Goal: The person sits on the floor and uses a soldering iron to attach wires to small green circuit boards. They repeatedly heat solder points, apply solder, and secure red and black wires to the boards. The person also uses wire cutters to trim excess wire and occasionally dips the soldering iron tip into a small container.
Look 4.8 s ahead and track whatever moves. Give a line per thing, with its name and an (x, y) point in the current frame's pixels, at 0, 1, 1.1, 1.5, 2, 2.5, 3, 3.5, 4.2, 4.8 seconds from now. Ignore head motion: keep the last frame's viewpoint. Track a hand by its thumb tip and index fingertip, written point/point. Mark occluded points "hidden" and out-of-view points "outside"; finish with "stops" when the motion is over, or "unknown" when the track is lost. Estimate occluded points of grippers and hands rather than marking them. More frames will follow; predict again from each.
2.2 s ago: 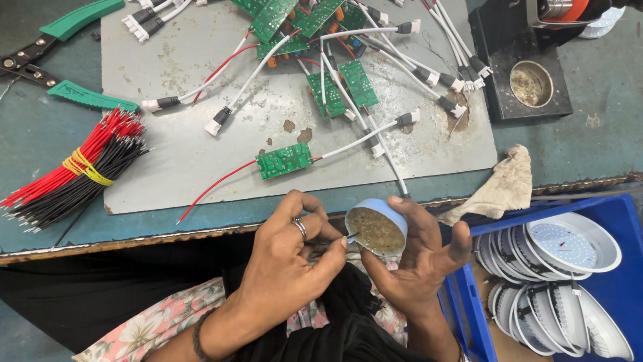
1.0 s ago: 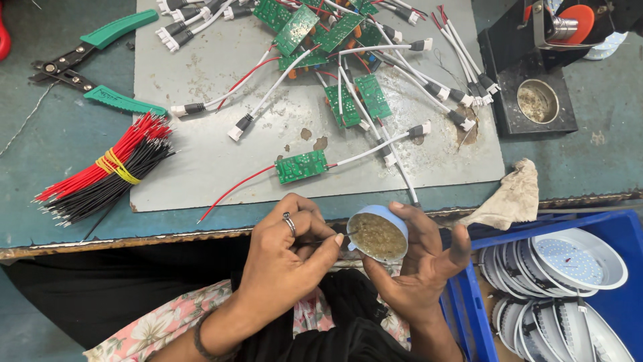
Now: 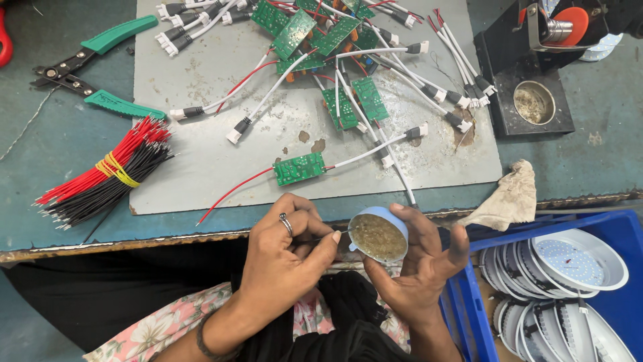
small blue cup of flux: (378, 235) (473, 144) (473, 144) (473, 144) (493, 148) (558, 111) stops
short black wire: (330, 235) (279, 228) (269, 229) (266, 233) (263, 231) (258, 233) (255, 236) (244, 219) (257, 229) (257, 193)
blue-handled soldering iron: hidden outside outside outside outside outside outside outside outside (517, 186)
left hand: (333, 237)/(329, 237) (272, 236)/(271, 230) (262, 234)/(259, 228) (262, 239)/(258, 230) (257, 237)/(255, 229) (252, 236)/(249, 229) (247, 245)/(240, 237) (242, 224)/(234, 220) (256, 233)/(249, 225) (253, 200)/(246, 191)
right hand: (366, 257)/(455, 226) (547, 148)/outside outside (551, 148)/outside (468, 158)/(582, 123) (624, 136)/outside outside outside outside (553, 186)/(566, 187)

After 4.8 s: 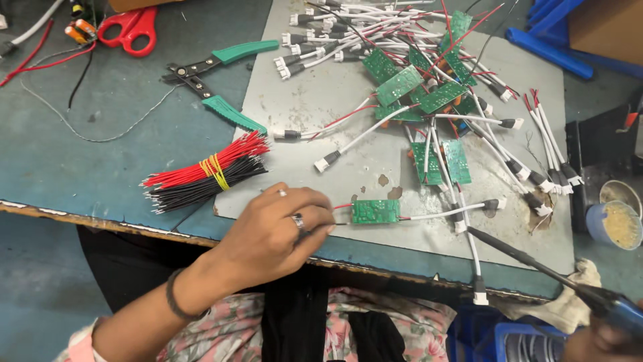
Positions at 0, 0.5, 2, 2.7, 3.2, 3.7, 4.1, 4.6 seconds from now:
blue-handled soldering iron: (593, 297) (546, 277) (477, 243) (460, 240) (456, 240) (462, 242) (461, 238) (457, 239)
left hand: (330, 229)/(329, 220) (342, 221)/(342, 212) (338, 225)/(327, 219) (336, 222)/(328, 219) (334, 223)/(325, 219) (333, 225)/(328, 220) (334, 222)/(327, 219) (331, 220)/(329, 217)
right hand: (611, 302)/(625, 307) (600, 290)/(575, 295) (520, 237)/(515, 237) (509, 229)/(505, 232) (503, 230)/(499, 231) (513, 239)/(514, 239) (517, 231)/(511, 230) (505, 230)/(502, 228)

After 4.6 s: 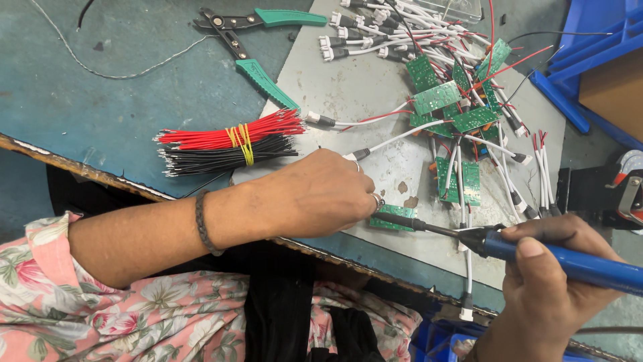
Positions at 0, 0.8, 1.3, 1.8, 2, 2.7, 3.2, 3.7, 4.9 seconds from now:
short black wire: hidden hidden hidden hidden hidden (345, 206) (286, 209) (307, 247) hidden
blue-handled soldering iron: (510, 247) (524, 252) (590, 297) (632, 351) (624, 361) outside (625, 359) (621, 358) (600, 346)
green circuit board with red wire and white lead: (393, 217) (393, 217) (393, 217) (393, 217) (393, 217) (373, 213) (363, 223) (365, 235) (387, 238)
left hand: (351, 209)/(348, 206) (353, 209)/(348, 206) (353, 209)/(349, 205) (352, 210)/(349, 205) (356, 207)/(349, 199) (337, 212)/(325, 203) (330, 218)/(319, 220) (326, 244)/(320, 242) (361, 243)/(352, 246)
right hand: (532, 243)/(521, 240) (554, 257)/(548, 264) outside/(613, 314) outside outside outside/(642, 357) outside/(631, 351) outside/(634, 352) (634, 352)/(608, 345)

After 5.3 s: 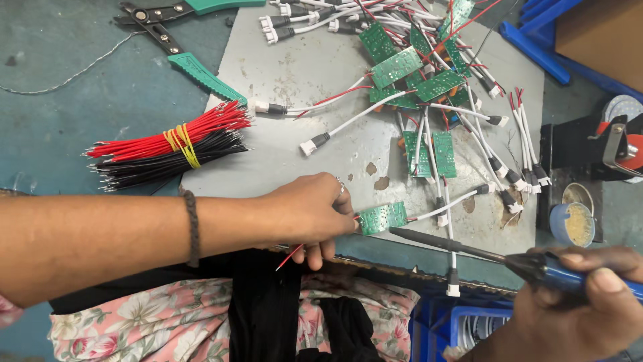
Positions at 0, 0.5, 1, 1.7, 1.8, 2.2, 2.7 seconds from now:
blue-handled soldering iron: (555, 276) (506, 261) (499, 258) (509, 261) (511, 261) (506, 258) (515, 259)
right hand: (597, 281)/(580, 289) (532, 263)/(534, 266) (527, 254)/(513, 253) (536, 262)/(530, 264) (539, 266)/(534, 266) (532, 259)/(522, 254) (547, 263)/(541, 268)

